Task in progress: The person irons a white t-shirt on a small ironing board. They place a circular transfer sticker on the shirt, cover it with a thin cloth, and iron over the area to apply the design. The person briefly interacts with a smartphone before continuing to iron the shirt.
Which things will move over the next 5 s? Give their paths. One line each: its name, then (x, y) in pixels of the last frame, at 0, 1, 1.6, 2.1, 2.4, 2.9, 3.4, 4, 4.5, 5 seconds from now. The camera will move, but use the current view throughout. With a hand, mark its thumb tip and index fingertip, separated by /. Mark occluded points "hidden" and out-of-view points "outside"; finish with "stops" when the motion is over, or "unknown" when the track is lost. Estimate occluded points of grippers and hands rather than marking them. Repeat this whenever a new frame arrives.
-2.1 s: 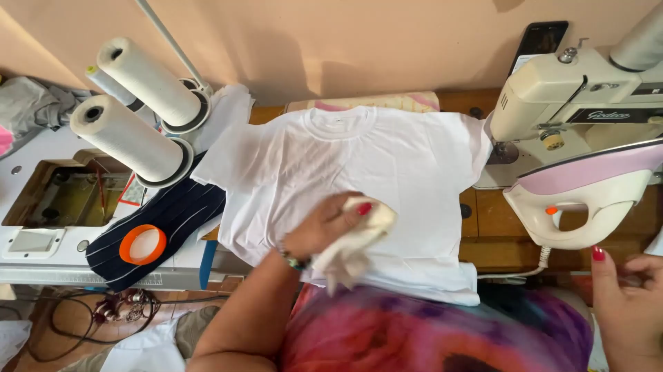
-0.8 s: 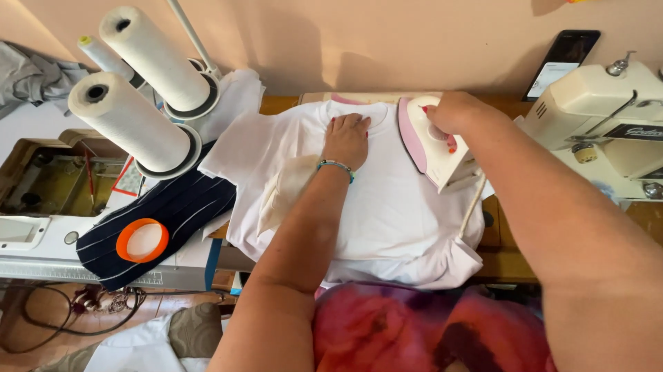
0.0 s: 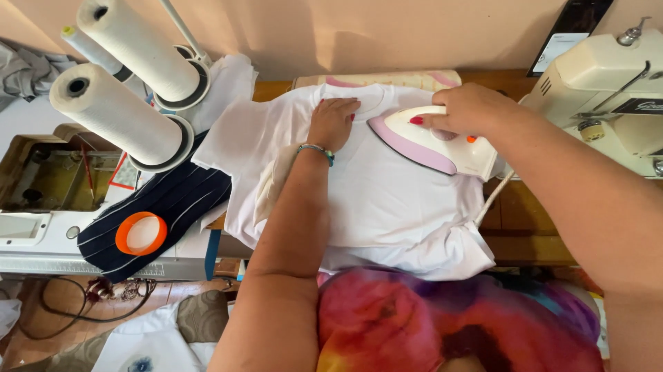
white and pink clothes iron: (433, 143) (426, 205) (419, 133) (433, 115) (407, 139) (389, 182) (410, 161) (420, 137) (420, 170) (415, 147)
left hand: (348, 113)/(361, 105) (341, 96)/(349, 102) (343, 90)/(347, 108) (343, 90)/(348, 107) (318, 85)/(342, 90) (309, 85)/(338, 90) (321, 85)/(340, 93) (333, 86)/(341, 95) stops
right hand: (419, 132)/(440, 126) (426, 203)/(430, 189) (412, 117)/(431, 106) (425, 87)/(453, 85) (396, 128)/(417, 122) (377, 178)/(394, 167) (406, 151)/(423, 140) (411, 129)/(429, 126) (413, 160)/(430, 149) (408, 145)/(423, 134)

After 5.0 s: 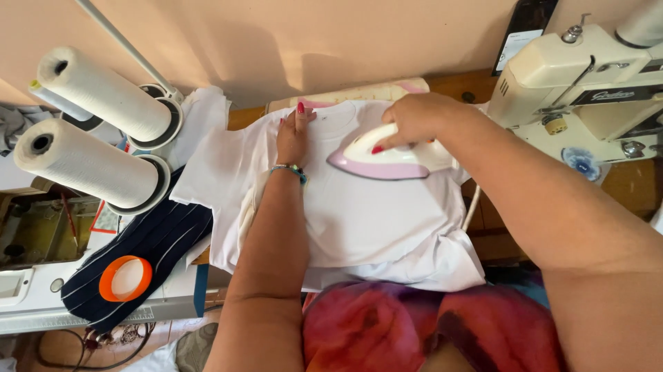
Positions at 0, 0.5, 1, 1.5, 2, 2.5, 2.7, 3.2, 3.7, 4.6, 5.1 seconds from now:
white and pink clothes iron: (388, 155) (484, 191) outside outside outside outside outside outside outside (620, 183) (620, 183)
round blue transfer sticker: (581, 162) (581, 162) (581, 162) (584, 166) (582, 171) (586, 168) (594, 167) (599, 164) (581, 163) (444, 238) (382, 148)
left hand: (299, 105)/(313, 110) (298, 108)/(312, 116) (504, 183)/(500, 190) (581, 200)/(586, 174) (569, 176)/(581, 161) (563, 170)/(587, 158) (571, 171)/(589, 158) (572, 167)/(582, 155) (570, 167)/(573, 141) (431, 221)/(441, 195) (359, 161)/(353, 137)
right hand: (380, 155)/(394, 142) (517, 207)/(540, 195) outside outside outside outside outside (651, 201)/outside (646, 201)/outside (459, 232)/(453, 204) (394, 143)/(395, 135)

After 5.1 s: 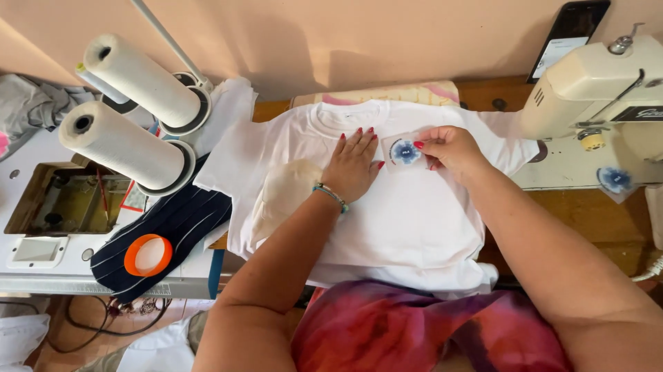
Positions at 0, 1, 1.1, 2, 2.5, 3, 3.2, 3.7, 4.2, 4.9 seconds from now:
round blue transfer sticker: (405, 152) (409, 157) (409, 157) (406, 160) (405, 163) (406, 163) (406, 163) (404, 166) (407, 172) (410, 172)
left hand: (380, 163)/(376, 138) (388, 169)/(382, 140) (387, 170)/(381, 141) (396, 173)/(391, 142) (395, 177)/(391, 144) (397, 179)/(391, 145) (397, 179)/(390, 145) (397, 185)/(389, 149) (396, 191)/(392, 155) (397, 192)/(408, 161)
right hand: (418, 148)/(419, 140) (421, 156)/(425, 140) (422, 157)/(425, 140) (420, 161)/(423, 145) (418, 164)/(420, 146) (469, 135)/(467, 124) (464, 149)/(453, 140) (418, 157)/(412, 148) (412, 168)/(412, 155) (442, 163)/(435, 156)

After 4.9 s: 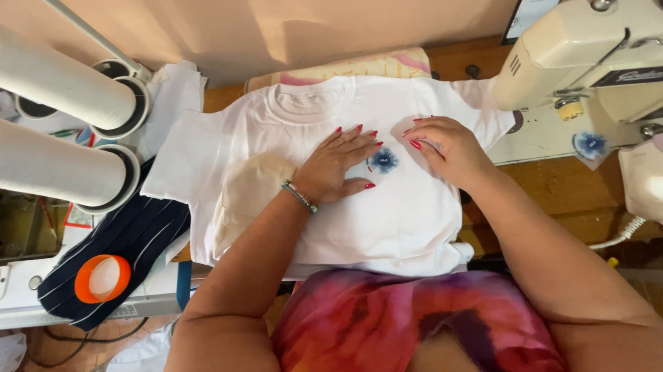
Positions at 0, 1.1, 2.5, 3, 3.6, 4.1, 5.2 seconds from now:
thin cream pressing cloth: (251, 196) (251, 196) (251, 196) (260, 186) (349, 283) (373, 313) (393, 177)
left hand: (371, 181)/(380, 145) (370, 180)/(373, 142) (352, 209)/(342, 161) (263, 220)/(272, 200) (345, 309)/(353, 294) (305, 317)/(309, 294) (402, 172)/(403, 133)
right hand: (417, 145)/(409, 138) (396, 179)/(394, 148) (407, 177)/(402, 166) (513, 168)/(510, 160) (390, 360)/(367, 257) (440, 347)/(444, 326) (525, 210)/(525, 197)

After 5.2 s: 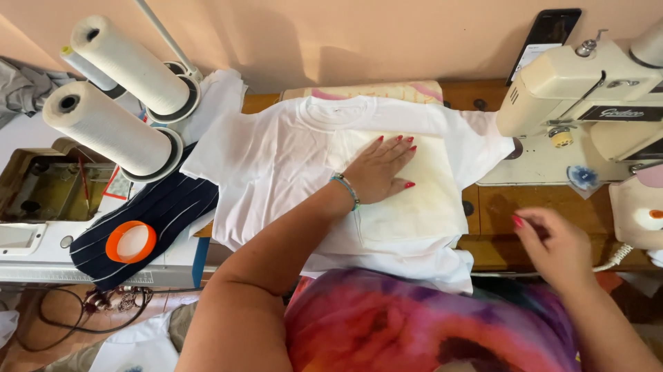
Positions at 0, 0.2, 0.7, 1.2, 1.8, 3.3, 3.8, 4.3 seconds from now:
white and pink clothes iron: (638, 207) (638, 207) (638, 207) (638, 207) (638, 207) (638, 207) (655, 213) (565, 152)
thin cream pressing cloth: (402, 188) (401, 185) (403, 192) (362, 139) (379, 248) (359, 175) stops
left hand: (410, 183)/(414, 149) (333, 135)/(342, 128) (381, 167)/(380, 161) (340, 94)/(350, 55) (294, 250)/(306, 243) (404, 190)/(403, 152) (398, 180)/(397, 141) (278, 120)/(277, 95)
right hand: (519, 226)/(519, 214) (537, 242)/(534, 231) (450, 211)/(471, 220) (353, 96)/(334, 85) (413, 140)/(399, 149) (574, 235)/(574, 235) (655, 230)/outside (514, 189)/(554, 195)

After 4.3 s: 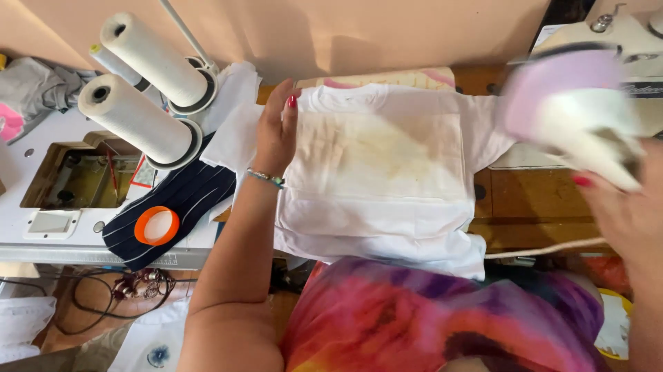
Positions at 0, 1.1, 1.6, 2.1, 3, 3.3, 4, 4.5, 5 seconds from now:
white and pink clothes iron: (572, 114) (418, 145) (418, 152) (420, 153) (414, 152) (411, 148) (402, 146) (401, 150) (407, 149)
left hand: (293, 103)/(292, 80) (408, 89)/(407, 119) (407, 94)/(411, 122) (408, 96)/(412, 122) (411, 96)/(412, 117) (411, 93)/(414, 114) (409, 88)/(412, 103) (409, 88)/(413, 105) (410, 88)/(413, 109)
right hand: (526, 164)/(567, 170) (400, 114)/(417, 132) (418, 117)/(417, 123) (417, 117)/(417, 129) (411, 115)/(416, 126) (406, 112)/(413, 122) (398, 112)/(410, 120) (402, 118)/(415, 125) (410, 119)/(414, 124)

